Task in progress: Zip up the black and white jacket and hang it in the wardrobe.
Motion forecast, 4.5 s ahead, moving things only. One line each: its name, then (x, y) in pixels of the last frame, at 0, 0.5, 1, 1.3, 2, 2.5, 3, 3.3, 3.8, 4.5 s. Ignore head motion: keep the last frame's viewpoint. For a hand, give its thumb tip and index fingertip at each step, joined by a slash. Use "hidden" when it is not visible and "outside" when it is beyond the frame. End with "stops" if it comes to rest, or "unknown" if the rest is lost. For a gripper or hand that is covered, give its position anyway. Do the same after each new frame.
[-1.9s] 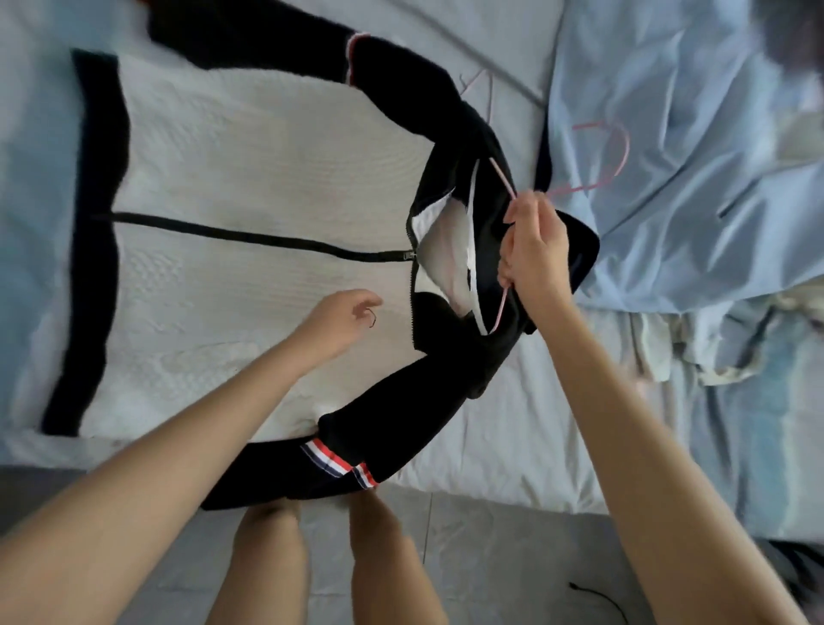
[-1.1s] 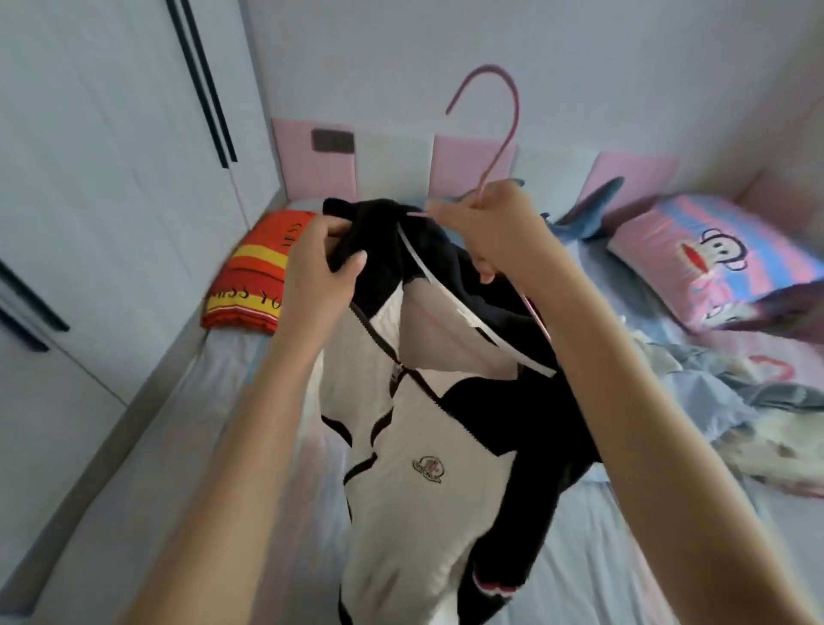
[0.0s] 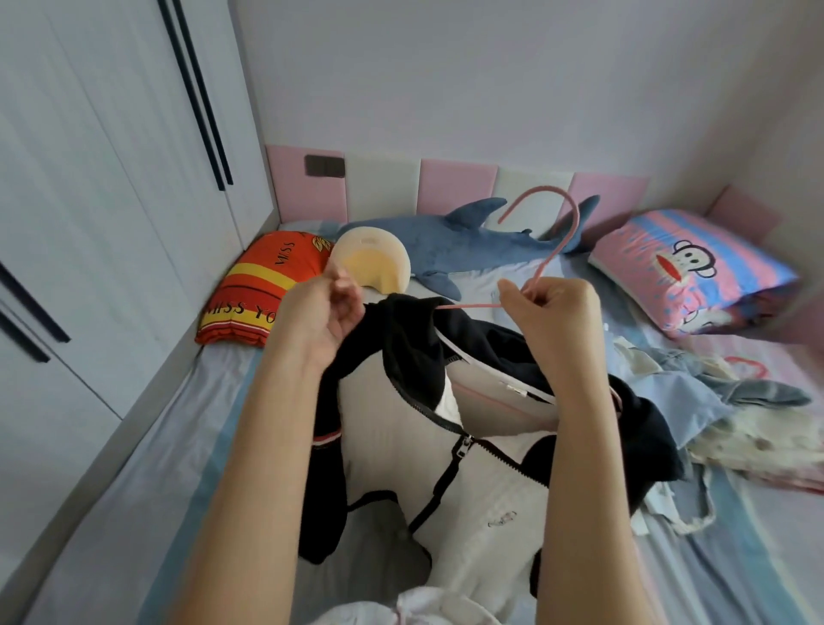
black and white zip jacket: (451, 470) (464, 476) (452, 471) (450, 488) (463, 495) (434, 453) (442, 461) (447, 471) (397, 414) (220, 414)
pink wire hanger: (530, 290) (536, 291) (545, 290) (554, 295) (588, 324) (461, 262) (462, 222) (462, 231) (397, 228) (210, 197)
left hand: (334, 257)/(345, 269) (403, 310)/(395, 301) (375, 283)/(373, 301) (395, 362)/(404, 363) (286, 313)/(305, 302) (450, 353)/(447, 340) (528, 375)/(512, 363) (512, 417)/(511, 376) (305, 285)/(283, 242) (256, 380)/(238, 386)
right hand: (505, 281)/(550, 320) (512, 282)/(557, 321) (512, 279)/(557, 328) (528, 277)/(564, 333) (527, 324)/(592, 353) (425, 259)/(456, 280) (435, 218)/(448, 242) (437, 231)/(456, 256) (363, 236)/(401, 257) (173, 219)/(198, 240)

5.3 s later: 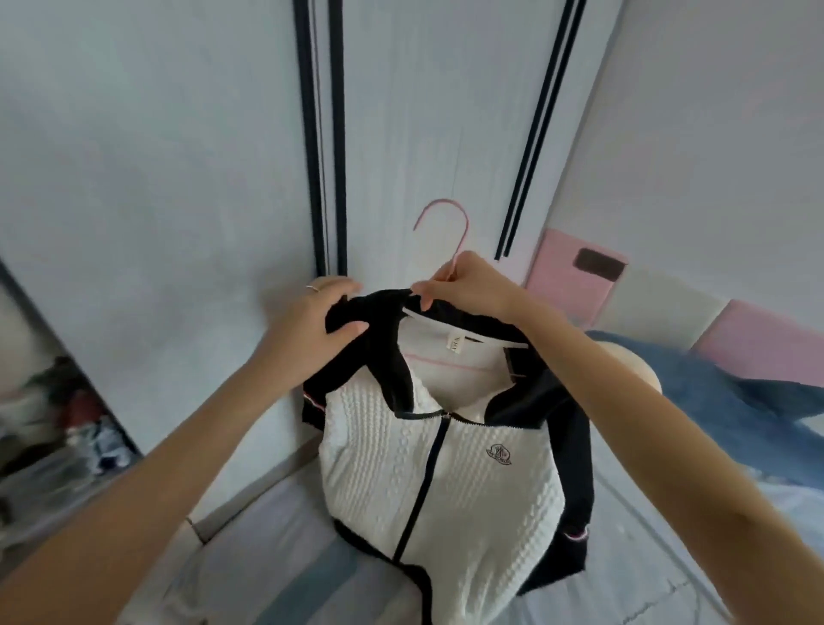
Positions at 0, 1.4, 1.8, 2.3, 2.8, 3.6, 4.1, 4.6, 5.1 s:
black and white zip jacket: (438, 470) (368, 356) (458, 369) (544, 340) (548, 318) (480, 338) (511, 313) (533, 308) (491, 344)
pink wire hanger: (451, 273) (357, 156) (474, 158) (556, 156) (558, 134) (518, 161) (519, 151) (538, 152) (432, 139)
right-hinged grey wardrobe door: (418, 142) (489, 85) (550, 81) (578, 72) (591, 74) (600, 73) stops
left-hinged grey wardrobe door: (167, 219) (167, 219) (167, 219) (167, 219) (167, 219) (167, 219) (193, 94) (227, 102) (227, 124)
left hand: (362, 320)/(362, 284) (324, 191)/(326, 188) (441, 189)/(444, 187) (521, 184)/(525, 180) (522, 163)/(526, 159) (394, 196)/(415, 174) (320, 120)/(303, 132) (337, 128)/(333, 157) (352, 200)/(310, 269)
right hand: (412, 278)/(422, 304) (391, 118)/(393, 114) (526, 133)/(535, 143) (618, 161)/(621, 157) (631, 162)/(647, 147) (494, 161)/(534, 179) (497, 148)/(533, 166) (517, 147)/(545, 173) (407, 139)/(440, 169)

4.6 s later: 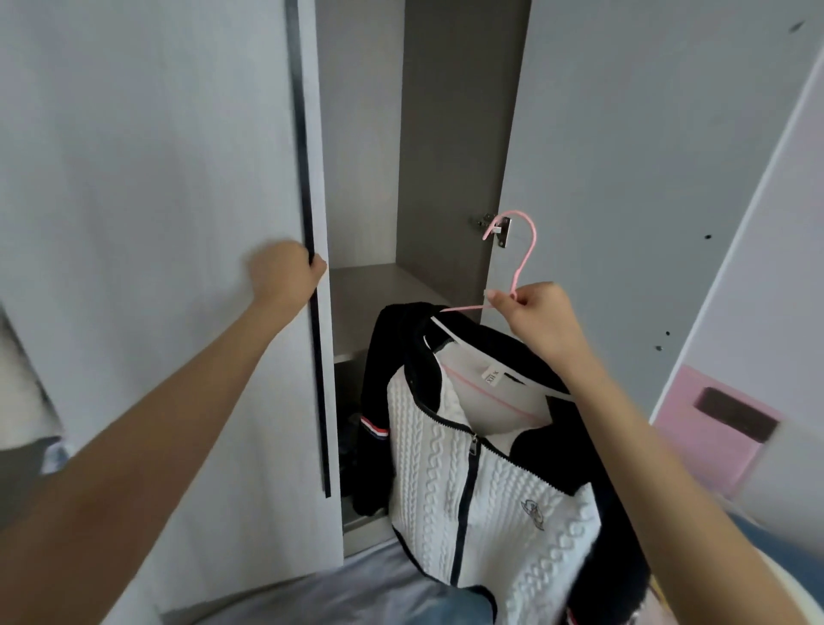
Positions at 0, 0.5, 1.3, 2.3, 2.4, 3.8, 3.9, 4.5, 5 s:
black and white zip jacket: (483, 496) (372, 573) outside (363, 351) (377, 331) (421, 304) (403, 296) (359, 208) (376, 171)
pink wire hanger: (512, 295) (349, 281) (171, 295) (416, 167) (430, 154) (449, 114) (431, 100) outside outside
left-hinged grey wardrobe door: (167, 245) (36, 290) outside hidden hidden hidden hidden hidden hidden
left hand: (311, 257)/(297, 283) (95, 371)/(79, 429) outside (346, 191)/(349, 206) (345, 169)/(361, 175) (394, 143)/(401, 148) (376, 126)/(382, 132) (317, 19)/(325, 10) outside
right hand: (487, 287)/(520, 320) (315, 282)/(364, 310) (130, 296)/(178, 325) (396, 160)/(420, 189) (415, 147)/(434, 178) (433, 119)/(442, 132) (441, 136)/(453, 128) (417, 74)/(426, 71) outside

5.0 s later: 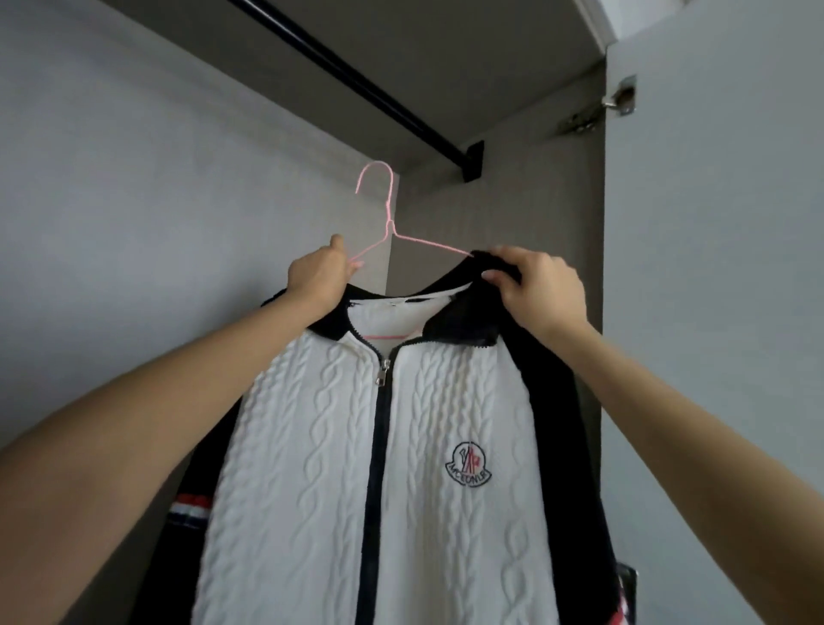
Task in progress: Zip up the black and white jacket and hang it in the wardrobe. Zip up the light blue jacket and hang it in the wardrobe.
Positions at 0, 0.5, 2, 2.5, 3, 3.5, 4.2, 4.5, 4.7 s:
black and white zip jacket: (386, 470) (409, 373) hidden hidden hidden hidden hidden hidden hidden
pink wire hanger: (390, 225) (452, 152) hidden hidden hidden hidden hidden hidden hidden
left hand: (357, 256)/(338, 251) (408, 236)/(410, 209) outside outside outside unknown
right hand: (490, 263)/(487, 239) (500, 168)/(507, 163) outside outside unknown

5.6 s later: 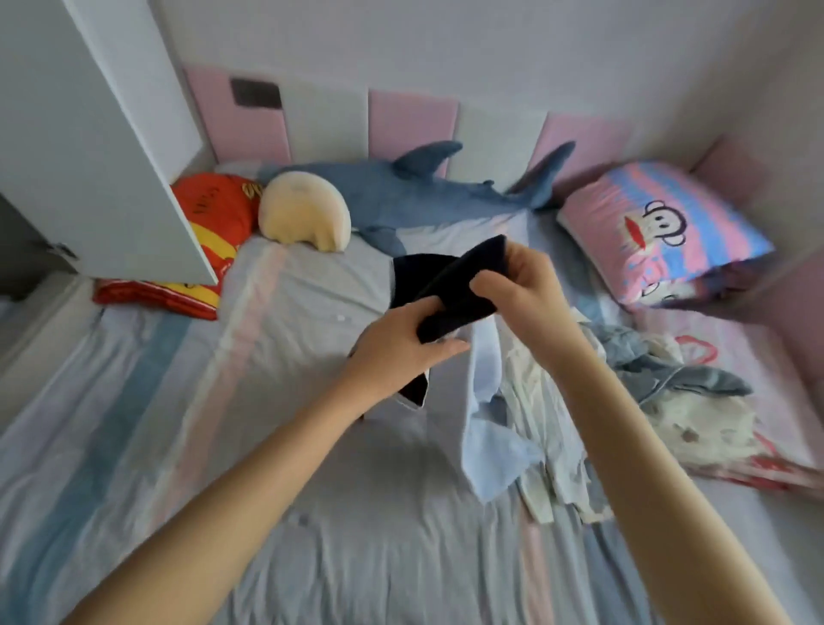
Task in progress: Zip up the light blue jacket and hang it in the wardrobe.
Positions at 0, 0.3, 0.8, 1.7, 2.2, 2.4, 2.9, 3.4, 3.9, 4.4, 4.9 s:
light blue jacket with navy lining: (457, 374) (407, 413) (392, 384) (282, 344) (311, 409) (320, 405) (285, 552) (279, 548) (354, 418) (354, 418) (345, 427)
left hand: (469, 335)/(453, 328) (407, 252)/(422, 210) (324, 235)/(320, 225) (100, 260)/(43, 188) (97, 373)/(122, 371) (149, 342)/(107, 313) (95, 559)/(82, 562) outside (289, 372)/(280, 361) (227, 502)/(223, 491) (226, 473)/(219, 477)
right hand: (477, 278)/(469, 281) (502, 209)/(529, 187) (471, 145)/(474, 166) (420, 216)/(407, 209) (440, 292)/(431, 276) (400, 340)/(407, 338) (186, 599)/(165, 615) (354, 437)/(357, 407) (323, 393)/(352, 368) (306, 505)/(304, 506) (276, 471)/(281, 480)

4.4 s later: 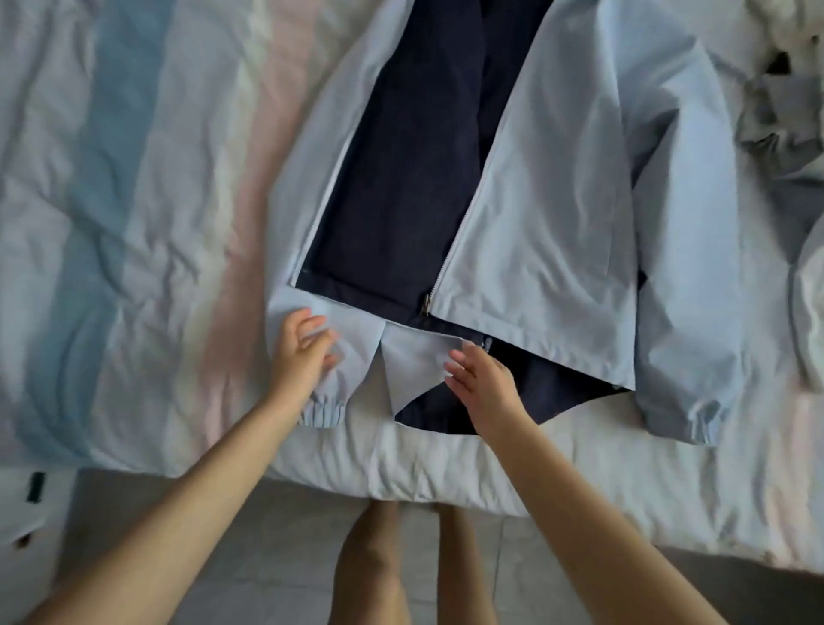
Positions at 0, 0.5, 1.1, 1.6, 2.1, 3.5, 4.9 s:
light blue jacket with navy lining: (502, 219) (488, 229) (491, 229) (491, 234) (499, 231) (511, 248) (500, 256)
left hand: (328, 336)/(315, 315) (317, 288)/(307, 295) (323, 306)/(323, 312) (397, 332)/(378, 330) (465, 333)/(454, 336) (530, 343)/(527, 349) (452, 373)/(432, 376)
right hand: (461, 354)/(458, 354) (403, 294)/(408, 307) (439, 315)/(436, 337) (500, 375)/(489, 399) (539, 372)/(514, 395) (537, 352)/(534, 359) (475, 367)/(476, 365)

